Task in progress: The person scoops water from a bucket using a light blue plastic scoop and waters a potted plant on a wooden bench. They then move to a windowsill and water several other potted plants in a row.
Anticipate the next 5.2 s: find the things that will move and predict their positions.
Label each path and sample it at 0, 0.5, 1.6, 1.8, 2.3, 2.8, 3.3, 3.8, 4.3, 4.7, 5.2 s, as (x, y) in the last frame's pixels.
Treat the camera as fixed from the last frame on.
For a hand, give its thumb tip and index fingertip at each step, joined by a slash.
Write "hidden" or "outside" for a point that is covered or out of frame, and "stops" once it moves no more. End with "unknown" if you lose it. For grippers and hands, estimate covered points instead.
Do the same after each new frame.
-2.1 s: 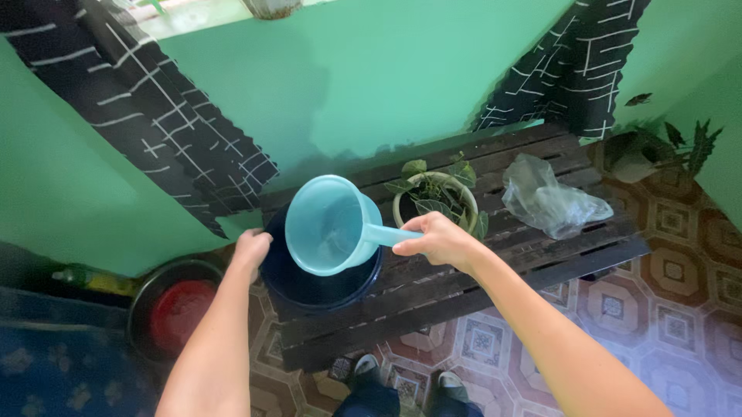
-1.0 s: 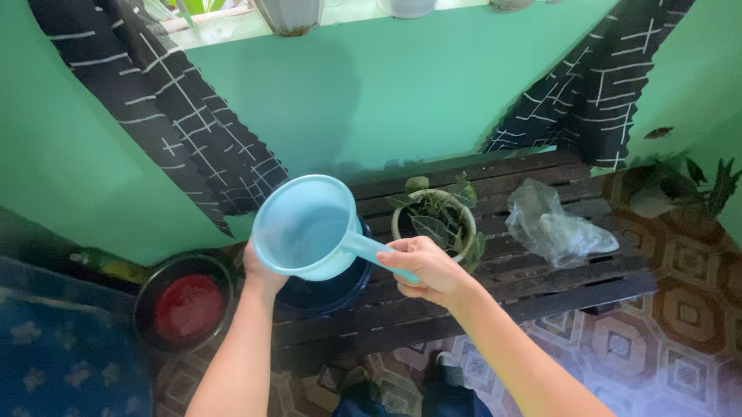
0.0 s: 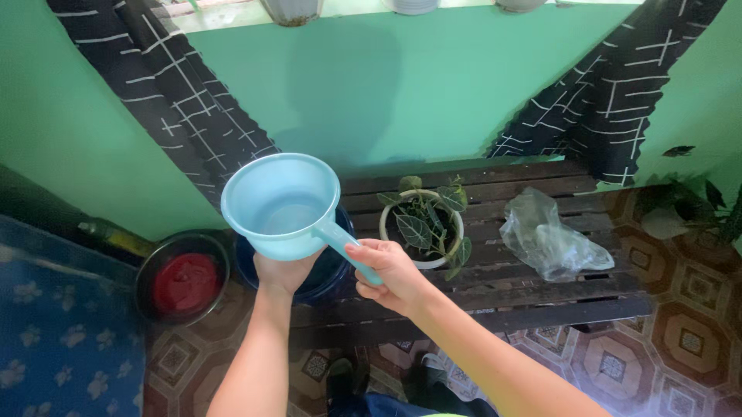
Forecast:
light blue plastic scoop: (286, 211) (304, 189) (392, 183) (401, 177) (409, 177) (390, 173) (380, 172) (383, 170) (384, 171) (386, 170) (407, 169)
left hand: (270, 223)/(294, 206) (254, 205)/(283, 213) (351, 167)/(352, 149) (365, 153)/(369, 134) (378, 145)/(387, 130) (358, 150)/(366, 137) (346, 151)/(353, 136) (349, 148)/(357, 134) (351, 149)/(358, 134) (354, 147)/(362, 132) (376, 140)/(389, 126)
right hand: (351, 246)/(349, 253) (360, 233)/(353, 239) (381, 183)/(386, 190) (394, 192)/(402, 200) (390, 185)/(401, 202) (423, 141)/(434, 156) (437, 167)/(447, 181) (448, 173)/(455, 191) (443, 170)/(445, 188) (441, 152)/(442, 155) (400, 189)/(404, 191)

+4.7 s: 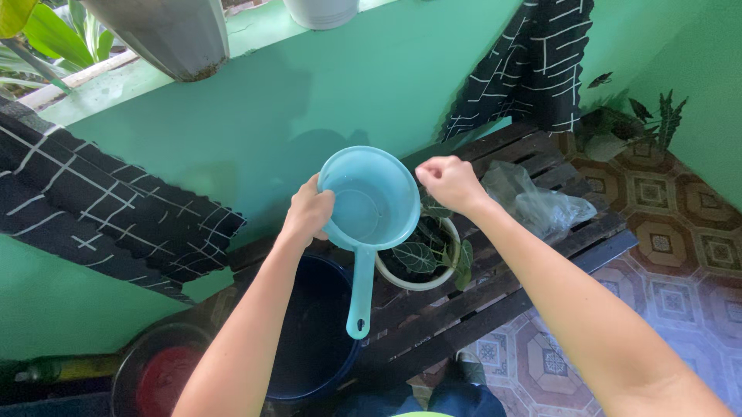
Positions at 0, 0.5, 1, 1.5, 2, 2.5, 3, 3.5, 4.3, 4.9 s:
light blue plastic scoop: (368, 208) (393, 203) (386, 213) (365, 220) (359, 218) (356, 218) (353, 216) (352, 216) (345, 215) (353, 216)
left hand: (325, 198)/(326, 174) (350, 185)/(355, 161) (347, 194)/(348, 170) (324, 207)/(323, 183) (319, 207)/(318, 182) (315, 209)/(312, 184) (312, 207)/(310, 182) (310, 208)/(309, 182) (301, 207)/(301, 181) (311, 206)/(309, 179)
right hand: (419, 170)/(419, 171) (386, 219)/(389, 218) (379, 176)/(398, 192) (413, 171)/(431, 187) (409, 198)/(428, 214) (401, 199)/(419, 217) (408, 194)/(426, 214) (416, 196)/(431, 218) (406, 205)/(412, 224) (395, 186)/(398, 198)

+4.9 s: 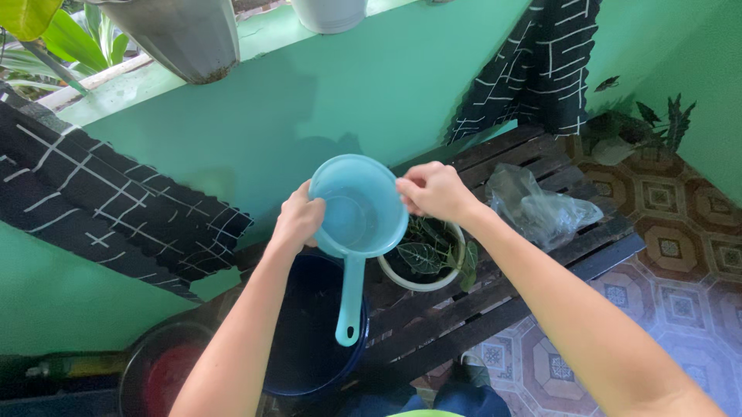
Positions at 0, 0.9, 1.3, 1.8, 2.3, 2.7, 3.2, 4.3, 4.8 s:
light blue plastic scoop: (358, 215) (399, 219) (374, 222) (367, 219) (369, 220) (370, 220) (364, 218) (385, 208) (380, 214)
left hand: (317, 206)/(316, 179) (357, 202)/(361, 175) (334, 210)/(332, 186) (327, 210)/(325, 186) (326, 209)/(326, 184) (327, 210)/(326, 184) (320, 208)/(321, 184) (343, 192)/(346, 166) (336, 202)/(336, 176)
right hand: (400, 187)/(403, 198) (402, 188)/(404, 200) (437, 175)/(439, 187) (440, 208)/(444, 221) (457, 195)/(460, 209) (460, 177)/(459, 190) (452, 169)/(453, 181) (376, 228)/(381, 228) (373, 190)/(383, 199)

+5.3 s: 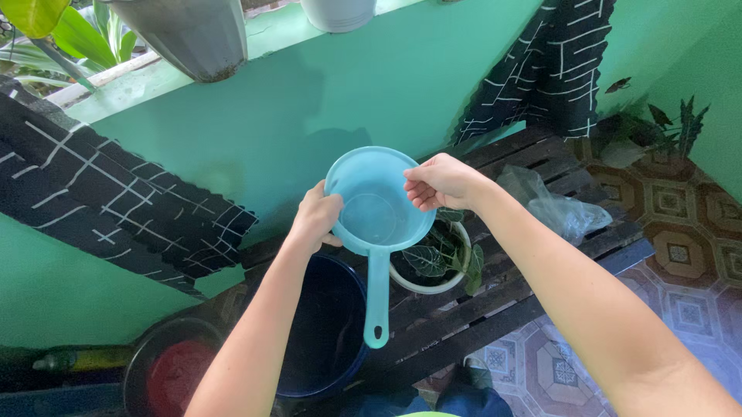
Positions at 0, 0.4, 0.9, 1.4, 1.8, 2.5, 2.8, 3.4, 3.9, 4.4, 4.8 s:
light blue plastic scoop: (380, 210) (354, 220) (338, 221) (331, 221) (339, 221) (344, 222) (345, 223) (343, 223) (335, 228) (332, 230) (327, 238)
left hand: (336, 205)/(334, 180) (313, 213)/(313, 190) (297, 218)/(298, 195) (290, 219)/(289, 193) (297, 217)/(297, 191) (304, 217)/(302, 191) (304, 217)/(302, 191) (303, 217)/(303, 190) (294, 223)/(294, 195) (292, 226)/(291, 198) (288, 233)/(289, 207)
right hand: (406, 173)/(410, 188) (425, 178)/(428, 193) (414, 178)/(418, 194) (407, 171)/(410, 187) (432, 170)/(435, 185) (422, 192)/(426, 206) (421, 196)/(426, 210) (433, 267)/(426, 257) (443, 250)/(440, 251) (448, 249)/(446, 245) (448, 255)/(444, 251)

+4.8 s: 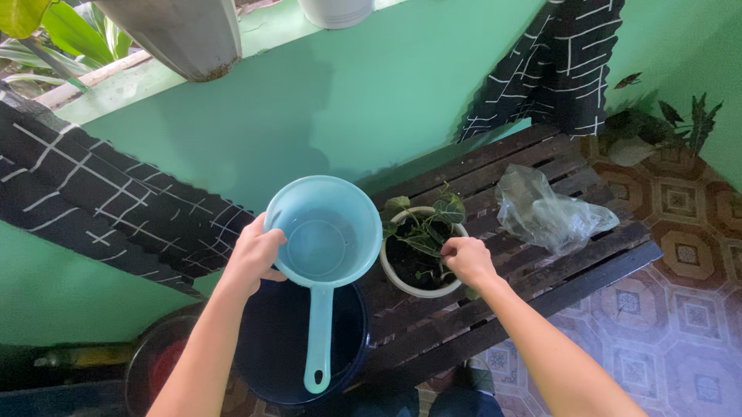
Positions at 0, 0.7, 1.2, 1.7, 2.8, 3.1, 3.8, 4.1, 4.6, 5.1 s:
light blue plastic scoop: (322, 242) (323, 243) (323, 249) (305, 266) (239, 300) (231, 299) (292, 236) (297, 197) (292, 203) (295, 203)
left hand: (282, 237)/(283, 210) (280, 240)/(283, 212) (282, 247)/(283, 217) (265, 265)/(266, 240) (219, 287)/(215, 276) (217, 287)/(214, 273) (256, 235)/(255, 219) (268, 218)/(268, 208) (277, 227)/(260, 212) (280, 228)/(268, 209)

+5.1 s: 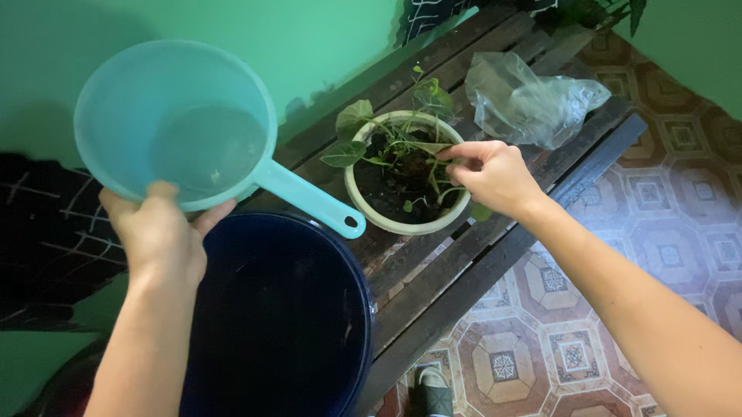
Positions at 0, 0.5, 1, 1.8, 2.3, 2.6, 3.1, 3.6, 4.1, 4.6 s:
left hand: (169, 179)/(137, 152) (168, 182)/(136, 160) (168, 181)/(147, 159) (169, 175)/(143, 162) (170, 180)/(144, 159) (169, 181)/(139, 162) (168, 184)/(137, 166) (169, 183)/(138, 164) (163, 189)/(121, 176) (164, 182)/(137, 166)
right hand: (457, 169)/(441, 155) (460, 166)/(440, 154) (460, 164)/(442, 154) (459, 208)/(451, 196) (433, 187)/(443, 159) (446, 192)/(443, 178) (439, 189)/(442, 178) (445, 209)/(446, 188) (432, 205)/(435, 201) (394, 244)/(399, 232)

